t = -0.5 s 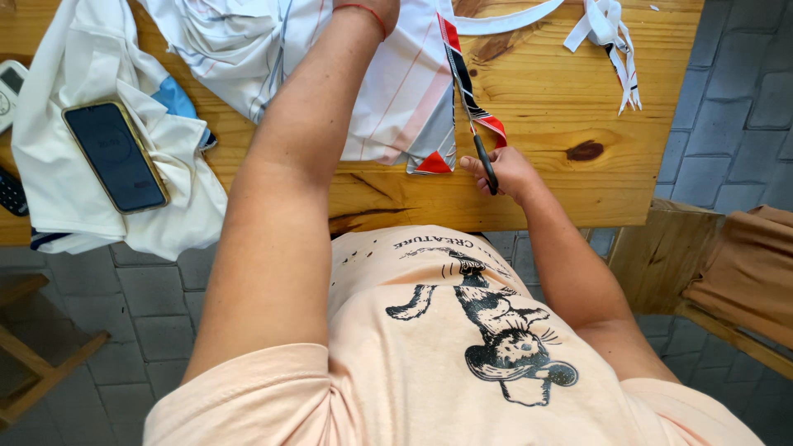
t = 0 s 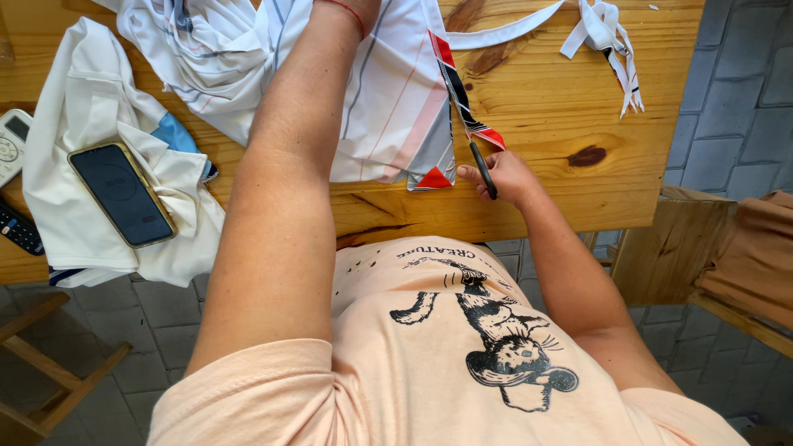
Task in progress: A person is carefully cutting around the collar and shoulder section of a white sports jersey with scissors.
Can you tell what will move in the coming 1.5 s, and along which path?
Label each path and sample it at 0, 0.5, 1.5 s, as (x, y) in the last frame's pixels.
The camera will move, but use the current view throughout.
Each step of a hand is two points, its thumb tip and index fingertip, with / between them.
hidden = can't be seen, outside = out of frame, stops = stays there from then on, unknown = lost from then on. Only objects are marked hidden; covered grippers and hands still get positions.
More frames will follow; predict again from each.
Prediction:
white sports jersey with red and black trim: (362, 87) (358, 85) (343, 121)
left hand: (401, 36)/(396, 35) (405, 52)/(401, 53) (429, 174)/(447, 149)
right hand: (456, 171)/(480, 187) (454, 170)/(474, 187) (448, 148)/(464, 168)

